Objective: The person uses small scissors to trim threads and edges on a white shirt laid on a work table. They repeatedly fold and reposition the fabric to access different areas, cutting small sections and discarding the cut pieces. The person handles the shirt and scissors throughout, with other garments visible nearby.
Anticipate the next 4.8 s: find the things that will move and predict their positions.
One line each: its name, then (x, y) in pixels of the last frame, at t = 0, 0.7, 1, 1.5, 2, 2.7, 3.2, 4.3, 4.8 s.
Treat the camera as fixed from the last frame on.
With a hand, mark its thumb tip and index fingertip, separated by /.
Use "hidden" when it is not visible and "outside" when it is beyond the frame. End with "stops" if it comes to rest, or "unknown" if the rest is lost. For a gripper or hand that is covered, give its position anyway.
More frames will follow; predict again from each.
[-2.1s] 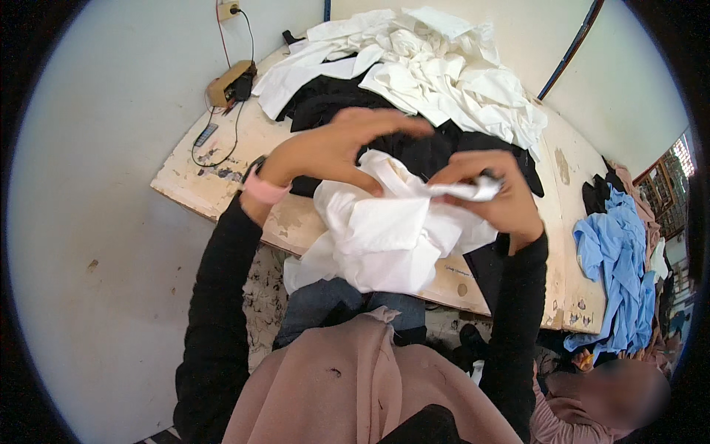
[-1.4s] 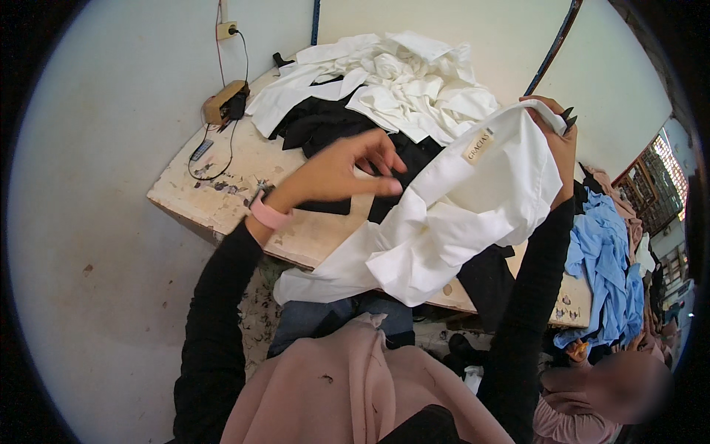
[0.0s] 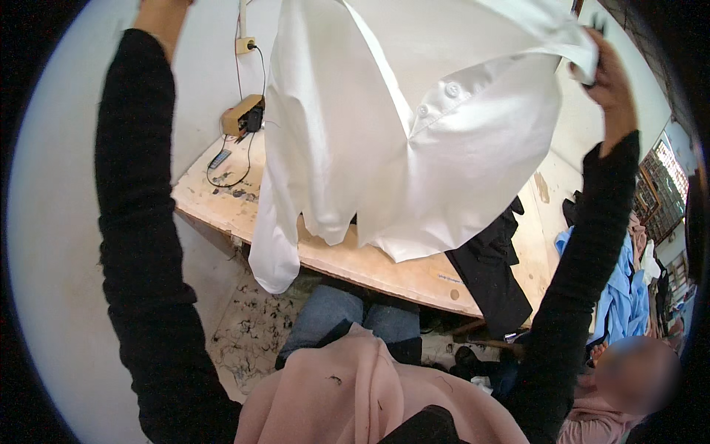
white button-neck shirt: (399, 144) (387, 265) (380, 281) (379, 289) (377, 282) (388, 285) (389, 284) (395, 268) (372, 286)
small black thread scissors: (596, 33) (409, 307) (411, 324) (408, 289) (401, 298) (489, 272) (507, 282) (471, 274) (418, 309)
left hand: outside (364, 315)/(365, 260) (350, 328)/(349, 283) (381, 274)/(380, 263) (430, 234)/(420, 224) (412, 235)/(411, 224) (408, 236)/(410, 226) (389, 294)/(410, 284) (334, 229)/(331, 206)
right hand: (583, 29)/(568, 26) (393, 305)/(413, 279) (401, 321)/(412, 297) (404, 287)/(403, 264) (398, 292)/(400, 269) (470, 258)/(471, 259) (495, 268)/(497, 277) (445, 269)/(458, 248) (419, 313)/(413, 293)

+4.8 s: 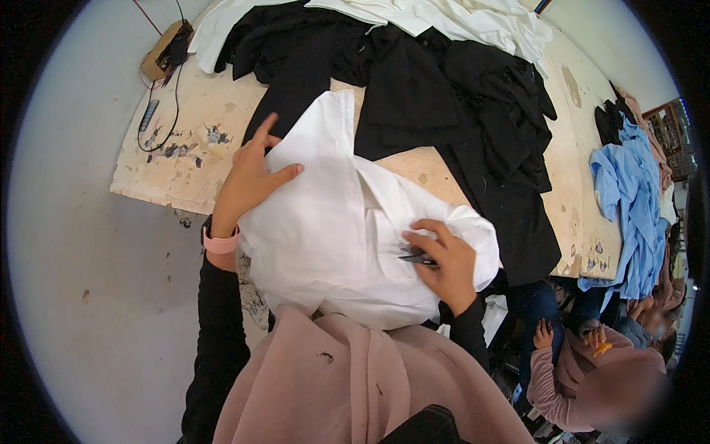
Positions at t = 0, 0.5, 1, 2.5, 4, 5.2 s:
white button-neck shirt: (355, 233) (371, 241) (391, 291) hidden hidden hidden
white long-sleeved shirt: hidden hidden hidden (465, 2) (416, 90) (390, 62)
small black thread scissors: (419, 256) (470, 234) hidden (488, 7) (466, 120) hidden
left hand: (291, 161)/(282, 129) (290, 212)/(289, 215) (358, 321)/(393, 302) (326, 46)/(346, 42) (309, 53)/(312, 48) (200, 193)/(191, 152)
right hand: (422, 260)/(412, 236) (468, 232)/(461, 218) (378, 297)/(388, 252) (483, 13)/outside (456, 121)/(452, 110) (652, 98)/(651, 92)

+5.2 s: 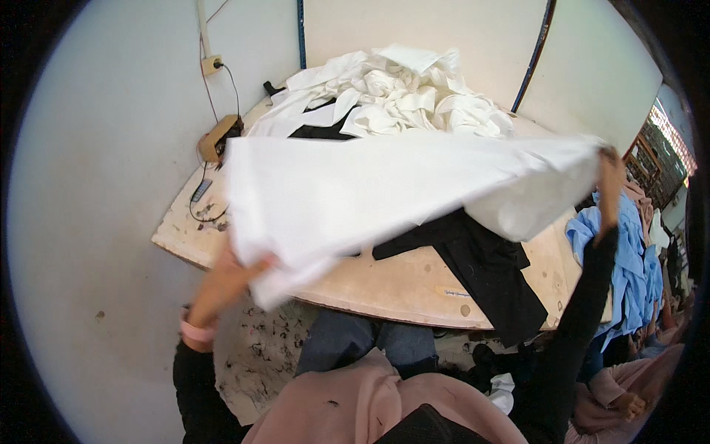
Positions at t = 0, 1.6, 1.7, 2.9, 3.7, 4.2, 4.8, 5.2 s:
white long-sleeved shirt: (405, 183) (428, 220) (428, 221) (411, 212) (415, 212) (422, 215) stops
small black thread scissors: hidden (417, 301) (418, 301) (374, 262) (367, 251) (379, 270) (390, 254) (377, 259)
left hand: (273, 257)/(261, 228) (405, 362)/(425, 378) (404, 361)/(426, 378) (290, 250)/(285, 247) (299, 255)/(294, 240) (351, 261)/(326, 242) stops
right hand: (598, 149)/(599, 144) (403, 304)/(403, 293) (402, 306)/(402, 294) (366, 272)/(367, 257) (355, 263)/(363, 248) (368, 272)/(374, 264) (364, 250)/(363, 246) (362, 260)/(370, 251)

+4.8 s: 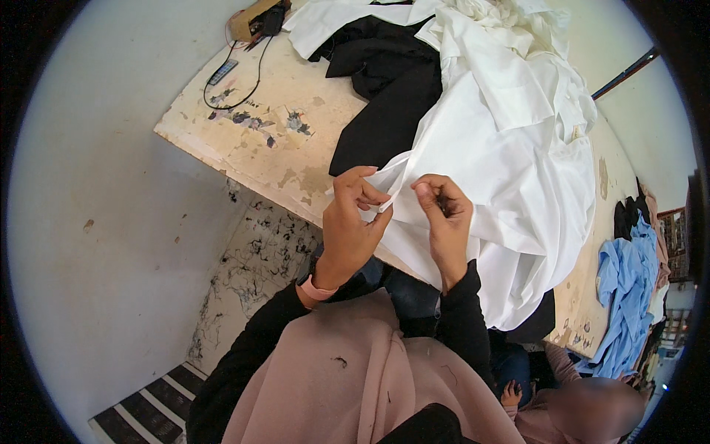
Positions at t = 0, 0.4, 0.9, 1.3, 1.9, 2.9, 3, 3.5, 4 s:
white long-sleeved shirt: (499, 172) (498, 172) (493, 169) (501, 178) (484, 181) (482, 173) (485, 173) (482, 173) (463, 190)
small black thread scissors: (442, 205) (425, 206) (435, 224) (546, 102) (446, 174) (395, 207) (419, 200) (438, 199) (503, 237)
left hand: (391, 203)/(368, 166) (395, 200)/(367, 161) (382, 179)/(370, 144) (410, 227)/(418, 192) (377, 219)/(375, 197) (379, 236)/(386, 205) (378, 235)/(386, 202) (379, 238)/(386, 203) (332, 180)/(332, 159)
right hand: (413, 190)/(412, 183) (407, 201)/(419, 192) (436, 227)/(434, 207) (517, 87)/(520, 92) (431, 184)/(435, 159) (402, 213)/(398, 196) (417, 208)/(417, 191) (423, 202)/(425, 188) (464, 242)/(498, 220)

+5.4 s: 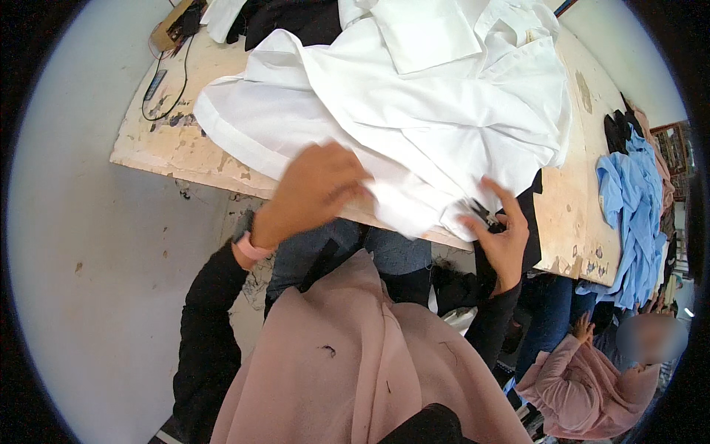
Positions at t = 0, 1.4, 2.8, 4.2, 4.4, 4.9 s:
white long-sleeved shirt: (416, 117) (388, 69) (392, 102) (393, 110) (391, 106) (387, 100)
small black thread scissors: (486, 215) (432, 138) (446, 193) (419, 183) (421, 195) (395, 203)
left hand: (354, 191)/(365, 172) (345, 141)/(298, 100) (381, 263)/(370, 236) (372, 217)/(368, 213) (362, 205)/(363, 201) (365, 199)/(362, 192)
right hand: (475, 212)/(486, 190) (408, 132)/(423, 114) (412, 191)/(427, 165) (400, 184)/(409, 172) (399, 204)/(412, 181) (388, 211)/(410, 200)

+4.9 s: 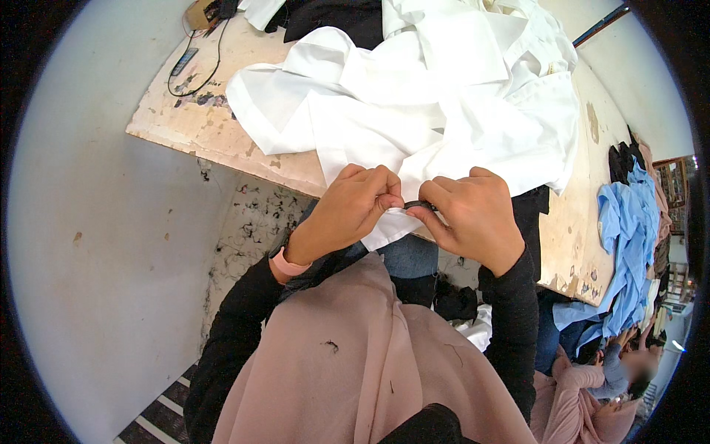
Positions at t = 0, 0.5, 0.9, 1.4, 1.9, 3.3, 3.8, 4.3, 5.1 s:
white long-sleeved shirt: (422, 111) (417, 120) (417, 124) (422, 125) (432, 121) (438, 94) (438, 106) (432, 105) (429, 110)
small black thread scissors: (422, 206) (407, 237) (454, 195) (483, 193) (505, 269) (582, 212) (491, 241) (431, 201) (425, 204)
left hand: (392, 201)/(390, 193) (213, 184)/(209, 172) (377, 229)/(378, 215) (354, 243)/(353, 232) (436, 239)/(440, 219) (391, 129)/(376, 105) (418, 161)/(390, 139) (416, 171)/(394, 150) (414, 176)/(397, 160)
right hand: (414, 213)/(436, 205) (404, 239)/(407, 219) (433, 191)/(433, 196) (463, 184)/(463, 184) (508, 252)/(504, 216) (565, 206)/(573, 185) (466, 242)/(483, 220) (429, 209)/(444, 191) (430, 216)/(445, 199)

